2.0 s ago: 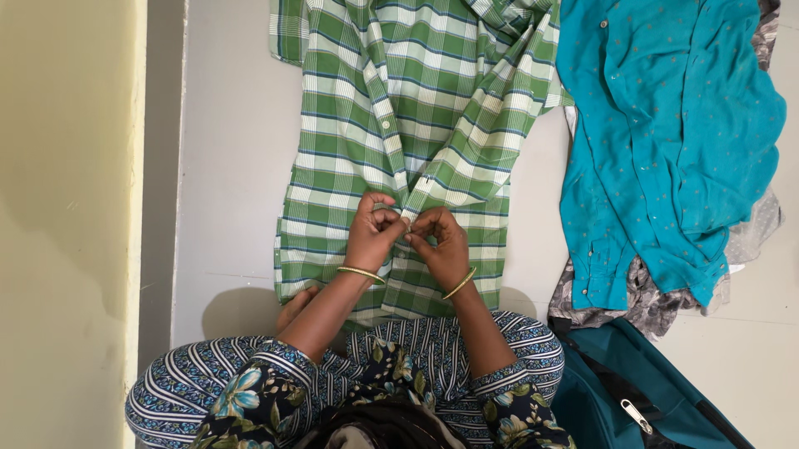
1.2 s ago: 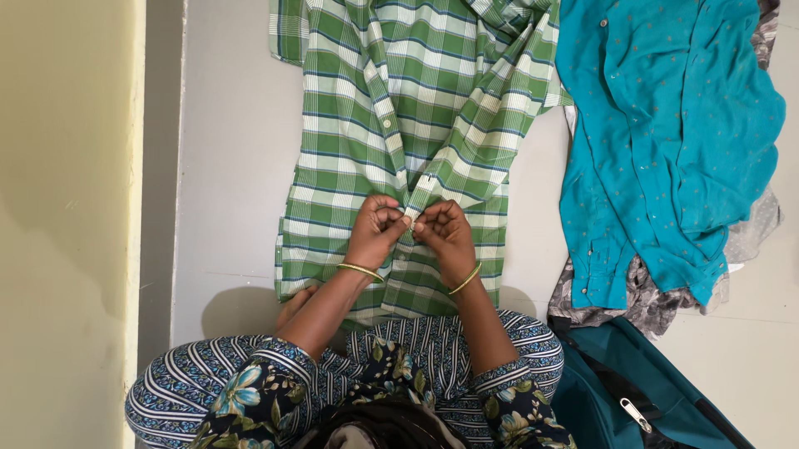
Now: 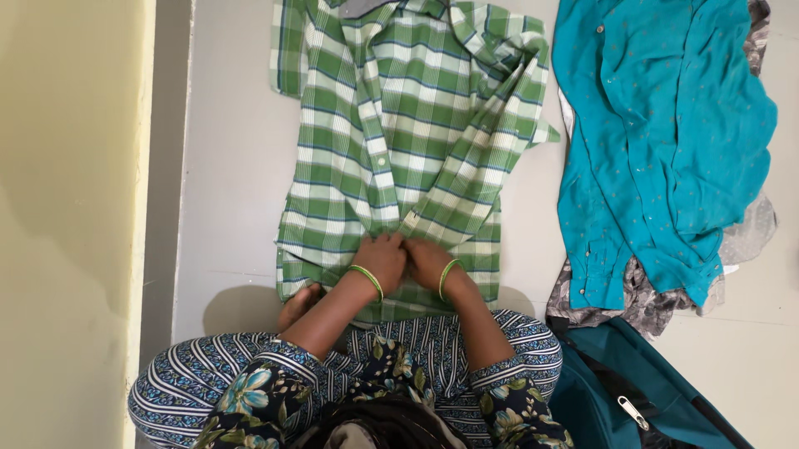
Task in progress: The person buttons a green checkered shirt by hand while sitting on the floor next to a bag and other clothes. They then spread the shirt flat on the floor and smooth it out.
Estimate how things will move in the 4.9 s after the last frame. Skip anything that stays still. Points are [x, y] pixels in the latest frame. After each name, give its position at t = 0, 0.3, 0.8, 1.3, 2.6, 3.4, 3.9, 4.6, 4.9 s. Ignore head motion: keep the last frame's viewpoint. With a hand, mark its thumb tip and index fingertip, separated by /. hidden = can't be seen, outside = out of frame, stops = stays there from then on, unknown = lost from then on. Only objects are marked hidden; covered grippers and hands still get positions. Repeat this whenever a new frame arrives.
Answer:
left hand: [401, 277]/[396, 260] [400, 288]/[392, 277] [379, 224]/[380, 216] [380, 226]/[384, 218] [385, 225]/[387, 224] [392, 225]/[392, 222] stops
right hand: [407, 262]/[402, 248] [402, 279]/[396, 263] [408, 233]/[406, 222] [402, 244]/[401, 229] [403, 243]/[399, 230] [413, 236]/[414, 231] [408, 233]/[419, 227] stops

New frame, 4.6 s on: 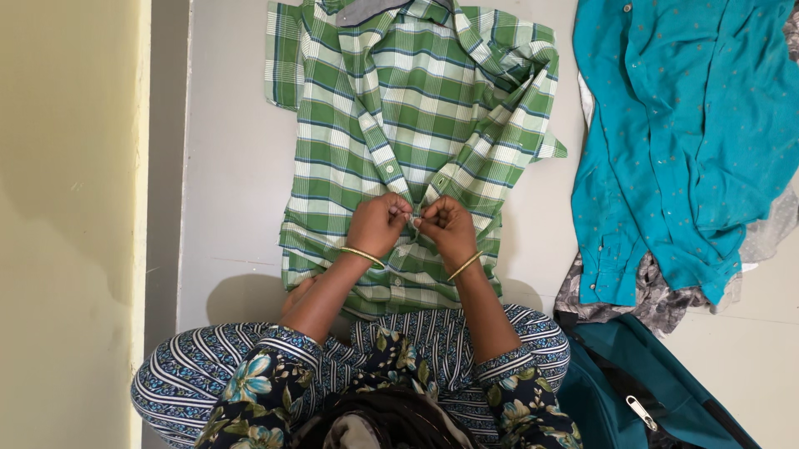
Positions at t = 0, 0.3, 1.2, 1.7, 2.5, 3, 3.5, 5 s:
left hand: [407, 215]/[407, 210] [406, 216]/[404, 210] [414, 213]/[404, 210] [405, 211]/[400, 204] [404, 213]/[394, 205] [405, 213]/[395, 202] [405, 243]/[405, 227] [412, 259]/[408, 245]
right hand: [416, 223]/[429, 216] [418, 224]/[430, 218] [414, 222]/[424, 215] [411, 222]/[421, 222] [410, 222]/[422, 220] [411, 222]/[423, 217] [420, 219]/[420, 204] [432, 155]/[440, 130]

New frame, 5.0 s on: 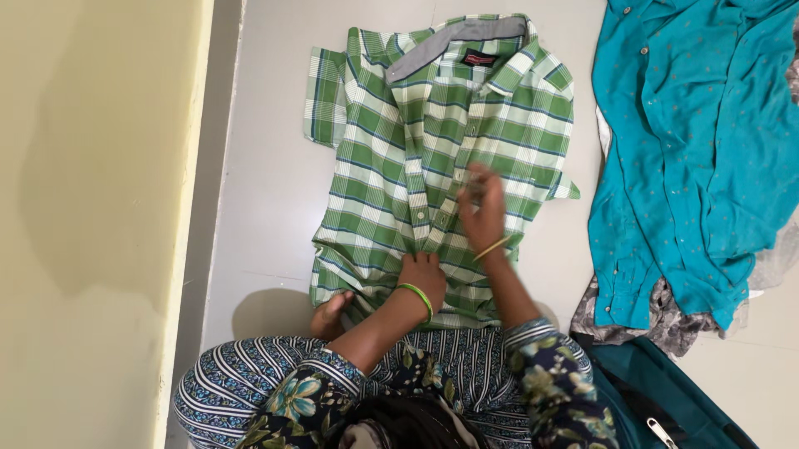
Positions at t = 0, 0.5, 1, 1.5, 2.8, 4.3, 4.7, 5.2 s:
green checkered shirt: [437, 181] [442, 190] [450, 204] [447, 212] [438, 205] stops
left hand: [434, 289]/[430, 275] [439, 298]/[437, 270] [422, 319]/[424, 299] [419, 270]/[427, 258] [424, 255]/[425, 251] [434, 255]/[425, 250] [429, 250]/[418, 241] [429, 246]/[415, 240]
right hand: [462, 192]/[472, 169] [450, 239]/[451, 217] [448, 264]/[439, 253] [442, 257]/[449, 256] [432, 257]/[444, 250] [432, 253]/[446, 251] [429, 258]/[443, 258] [431, 257]/[444, 244]

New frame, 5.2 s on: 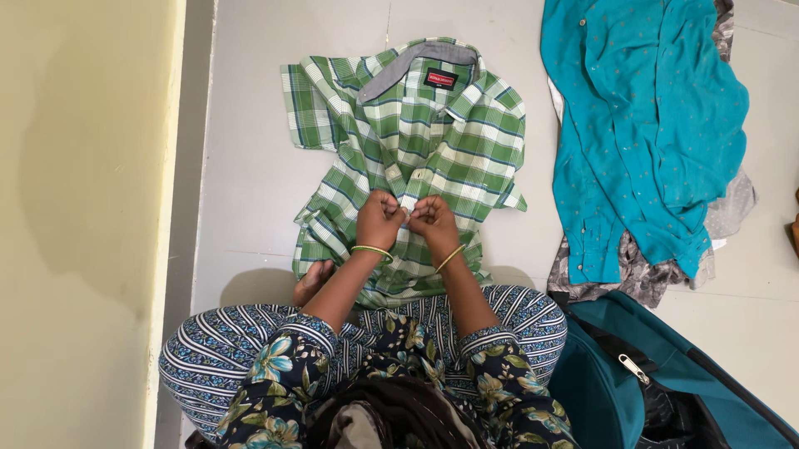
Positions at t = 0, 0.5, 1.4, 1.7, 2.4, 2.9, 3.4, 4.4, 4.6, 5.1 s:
green checkered shirt: [408, 172] [409, 172] [409, 172] [410, 169] [407, 181] [404, 186] [418, 198] [420, 217] stops
left hand: [405, 210]/[393, 205] [406, 210]/[393, 205] [408, 216]/[399, 200] [402, 223]/[406, 201] [387, 218]/[393, 199] [388, 204]/[386, 200] [392, 200]/[387, 198] [355, 238]/[348, 213] [387, 252]/[380, 229] [357, 221]/[351, 211]
right hand: [408, 220]/[419, 207] [413, 216]/[424, 208] [422, 206]/[429, 200] [414, 205]/[410, 188] [411, 209]/[404, 195] [405, 211]/[413, 210] [431, 207]/[442, 204] [328, 251]/[320, 233] [315, 246]/[318, 210] [368, 273]/[363, 267]

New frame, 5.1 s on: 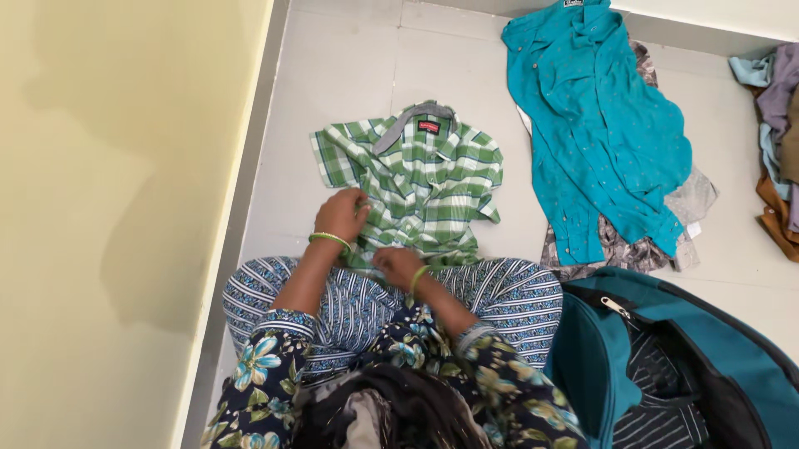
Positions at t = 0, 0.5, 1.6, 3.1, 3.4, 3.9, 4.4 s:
green checkered shirt: [412, 193] [407, 184] [404, 182] [396, 180] stops
left hand: [368, 208]/[363, 202] [411, 219]/[411, 205] [406, 206]/[403, 202] stops
right hand: [380, 267]/[376, 263] [426, 205]/[428, 192] [416, 219]/[427, 196] [414, 213]/[424, 200] [414, 211]/[424, 199] [412, 215]/[421, 204] [408, 220]/[418, 211]

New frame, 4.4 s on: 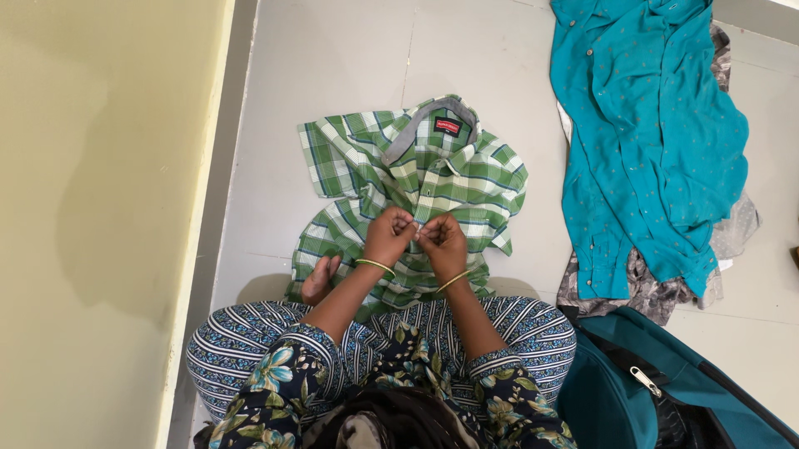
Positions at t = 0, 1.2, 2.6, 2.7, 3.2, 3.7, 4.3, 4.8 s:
left hand: [416, 224]/[411, 221] [416, 230]/[414, 216] [419, 253]/[414, 206] [415, 244]/[414, 209] [410, 221]/[404, 213] [397, 218]/[392, 212] [405, 224]/[400, 212] [406, 223]/[405, 212]
right hand: [417, 236]/[429, 228] [423, 231]/[434, 222] [423, 224]/[430, 204] [423, 225]/[430, 205] [416, 230]/[416, 216] stops

